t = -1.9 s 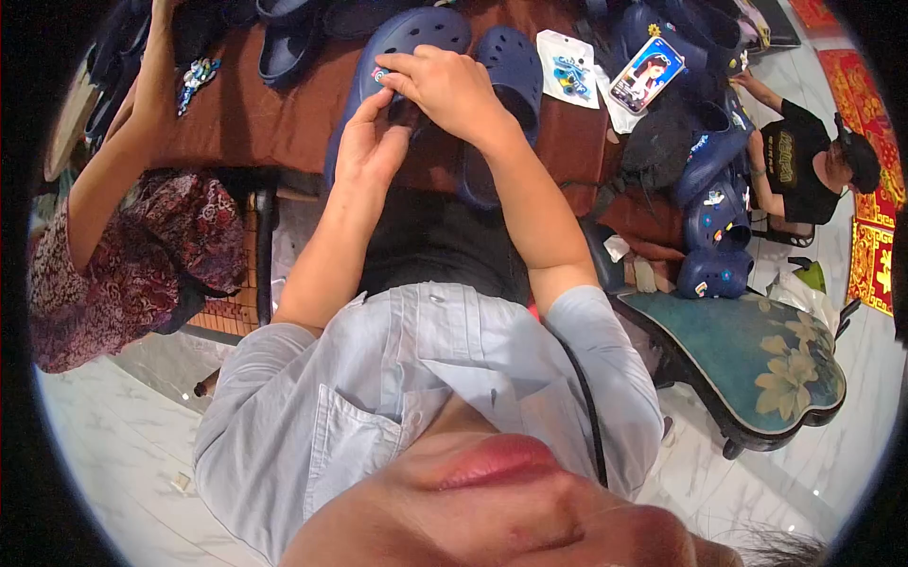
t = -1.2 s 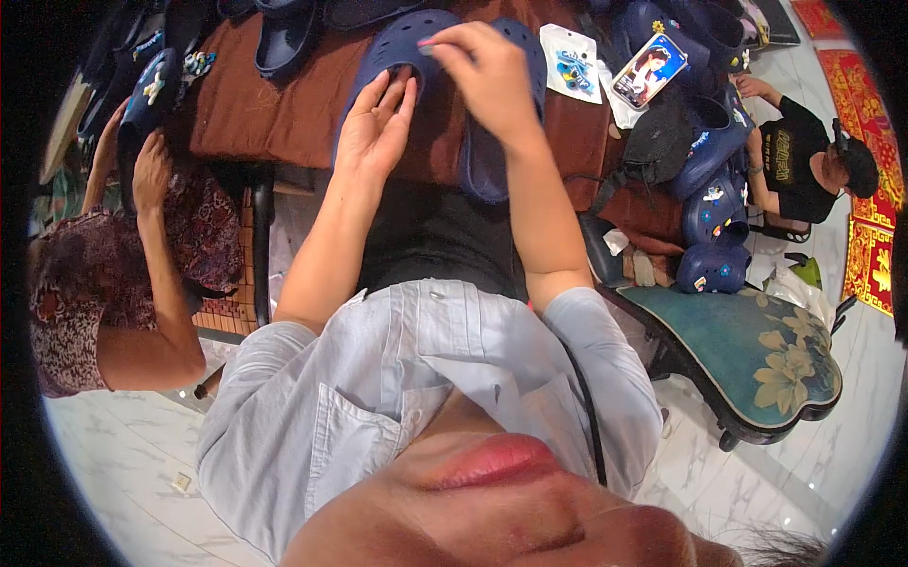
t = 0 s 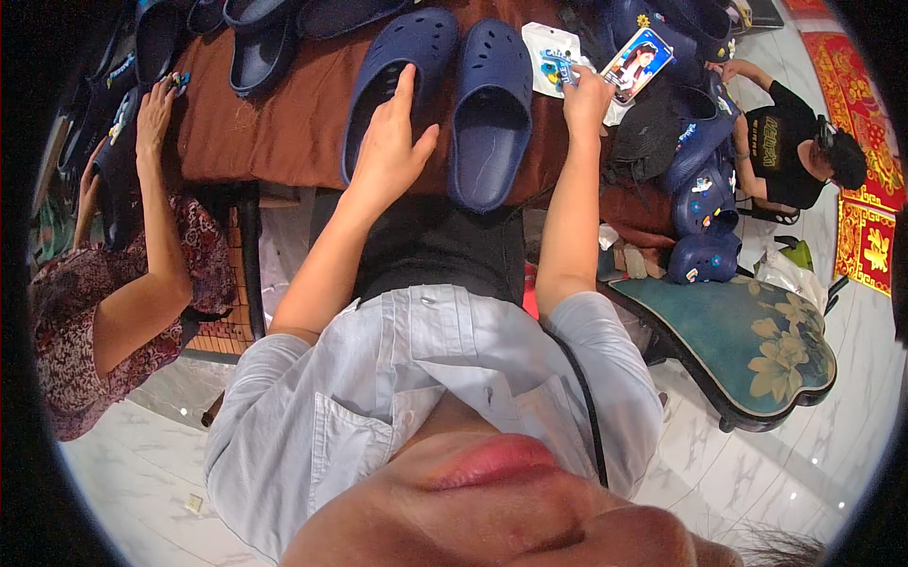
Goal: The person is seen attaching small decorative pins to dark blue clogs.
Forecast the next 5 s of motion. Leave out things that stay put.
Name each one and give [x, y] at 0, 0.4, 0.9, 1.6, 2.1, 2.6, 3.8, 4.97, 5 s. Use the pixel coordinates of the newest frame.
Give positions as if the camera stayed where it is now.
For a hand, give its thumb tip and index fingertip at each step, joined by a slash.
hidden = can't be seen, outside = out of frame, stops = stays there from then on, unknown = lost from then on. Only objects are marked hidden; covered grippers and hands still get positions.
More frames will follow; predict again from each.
blue Alice name charm: [562, 65] [575, 64] [510, 31] [501, 31] [504, 32] [512, 39] stops
blue Alice name charm: hidden [555, 56] hidden hidden hidden [553, 55] [421, 2] [418, 21] [418, 21]
left hand: [434, 128]/[409, 67] [411, 110]/[407, 84] [473, 102]/[487, 60] [461, 103]/[484, 63] stops
right hand: [570, 86]/[573, 72] [575, 78]/[582, 71] [515, 38]/[517, 35] [506, 40]/[514, 38] [501, 39]/[508, 37] [555, 61]/[558, 52] [445, 6]/[446, 0] [518, 21]/[511, 11] [538, 23]/[532, 13]

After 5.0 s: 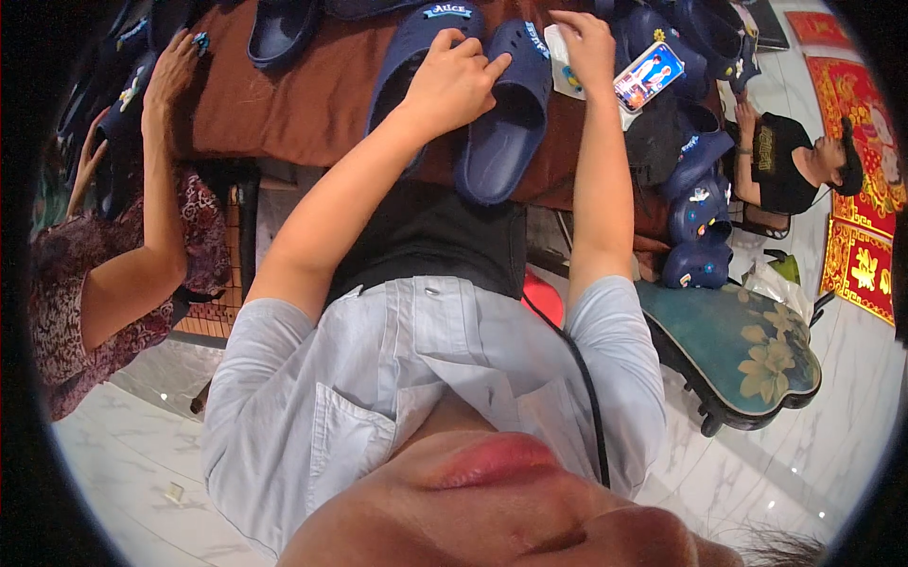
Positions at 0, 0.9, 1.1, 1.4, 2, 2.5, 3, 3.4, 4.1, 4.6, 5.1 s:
blue flower charm: hidden [586, 68] [595, 66] [601, 80] [550, 73] [546, 81] stops
right hand: [560, 27]/[555, 16] [584, 67]/[590, 64] [593, 67]/[600, 64] [603, 82]/[606, 76] [550, 83]/[556, 76] [551, 97]/[549, 85] [550, 106]/[543, 85] [550, 107]/[542, 83] [602, 120]/[606, 108] [556, 106]/[549, 92] [552, 103]/[548, 86]

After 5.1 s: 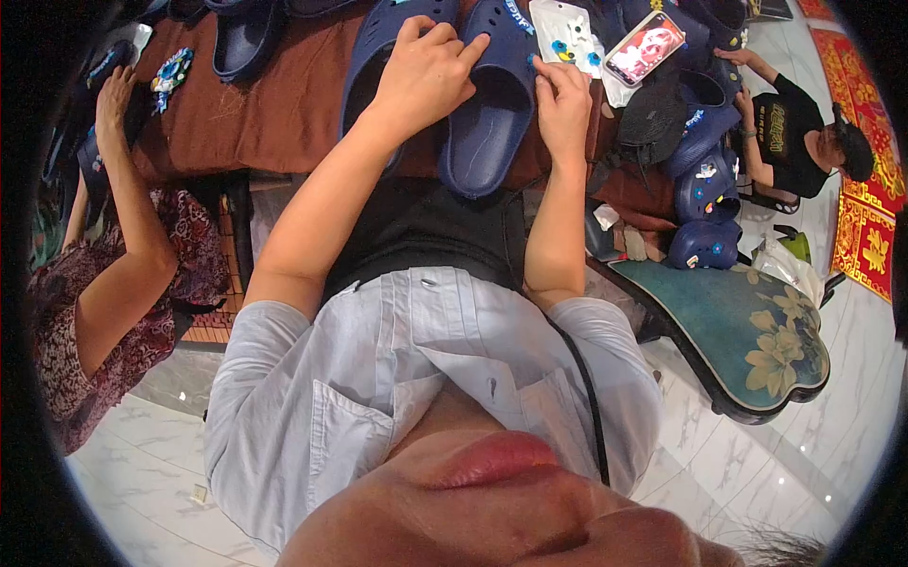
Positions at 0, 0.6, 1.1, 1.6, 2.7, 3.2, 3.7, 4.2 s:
pink and teal charm: hidden hidden hidden hidden [589, 71] [515, 15] [491, 17] [489, 20]
right hand: [542, 81]/[537, 63] [538, 83]/[525, 61] [543, 90]/[540, 61] [538, 72]/[530, 44] [585, 79]/[589, 73] [525, 22]/[525, 10] [503, 26]/[494, 16] [508, 39]/[487, 21]

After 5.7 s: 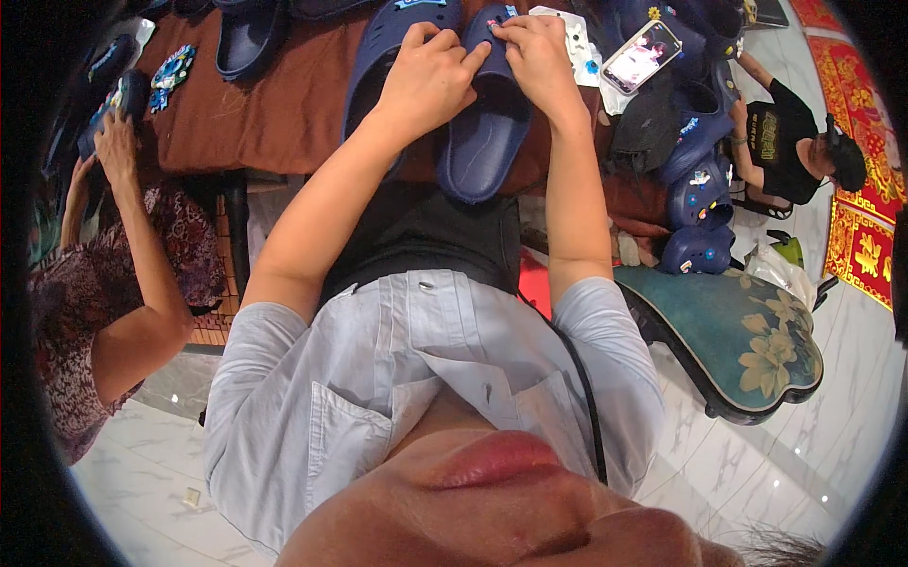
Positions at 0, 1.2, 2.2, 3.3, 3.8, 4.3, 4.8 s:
pink and blue oblong charm: hidden hidden [581, 74] [489, 41] [476, 45] [482, 48] [485, 48]
left hand: [461, 86]/[487, 48] [463, 81]/[488, 46] [461, 82]/[487, 47] [468, 84]/[481, 51] [468, 85]/[471, 61] [468, 84]/[471, 60] [467, 84]/[478, 47]
right hand: [510, 43]/[499, 32] [576, 75]/[572, 63] [567, 78]/[577, 75] [498, 42]/[497, 32] [487, 50]/[483, 40] [499, 50]/[492, 44] [505, 56]/[489, 48]

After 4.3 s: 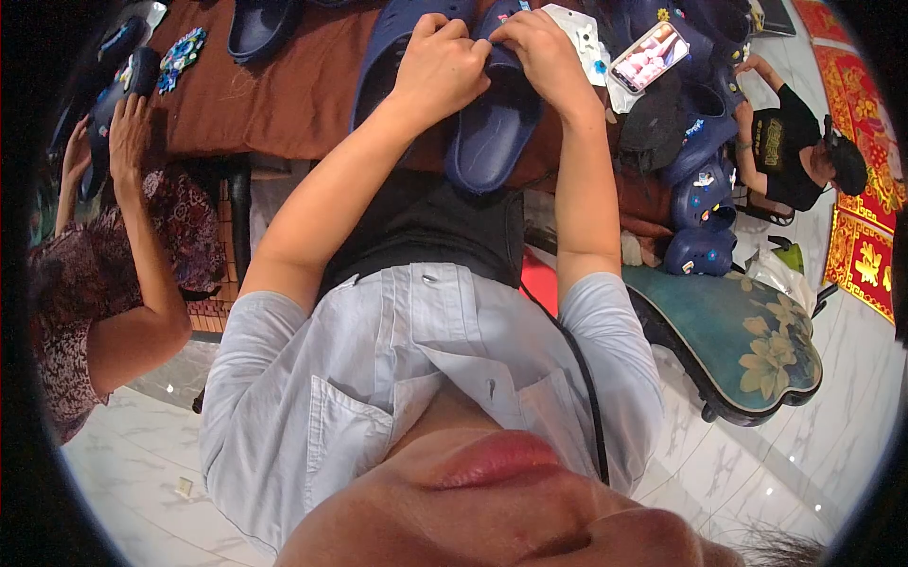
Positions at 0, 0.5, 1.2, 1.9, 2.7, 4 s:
small yellow charm: [572, 63] [572, 63] [572, 63] [575, 58] [572, 76] [534, 77]
right hand: [509, 44]/[502, 38] [514, 50]/[499, 42] [585, 85]/[588, 73] [570, 66]/[582, 55] [569, 79]/[575, 78] [535, 87]/[541, 82]

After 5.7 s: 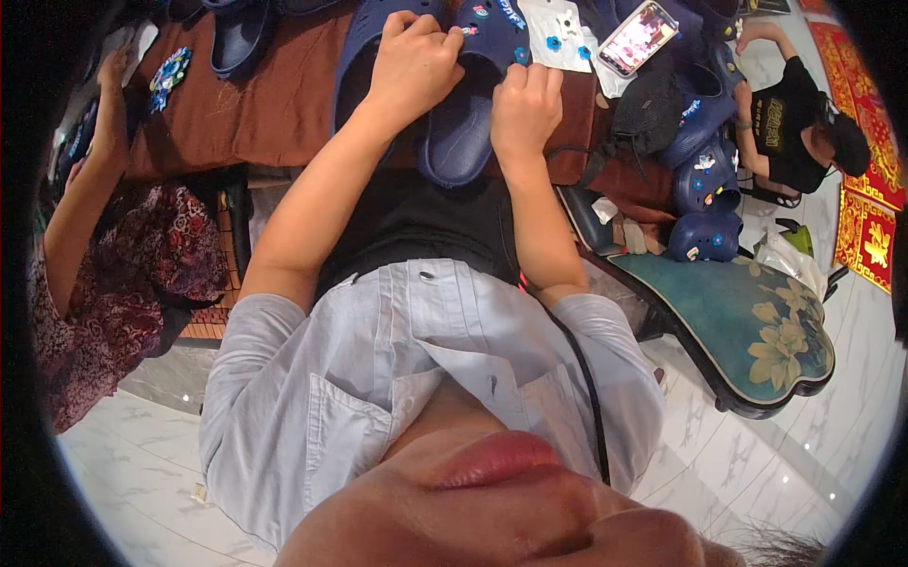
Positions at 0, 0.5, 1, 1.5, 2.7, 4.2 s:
blue flower charm: [553, 43] [553, 43] [555, 42] [512, 6] outside [427, 6]
left hand: [449, 65]/[458, 35] [449, 66]/[462, 34] [449, 63]/[461, 31] [397, 64]/[404, 19] [395, 64]/[405, 16] [387, 65]/[399, 19]
right hand: [510, 80]/[513, 81] [567, 77]/[571, 65] [556, 48]/[553, 38] [527, 11]/outside [449, 15]/[444, 11] [586, 61]/[590, 52]

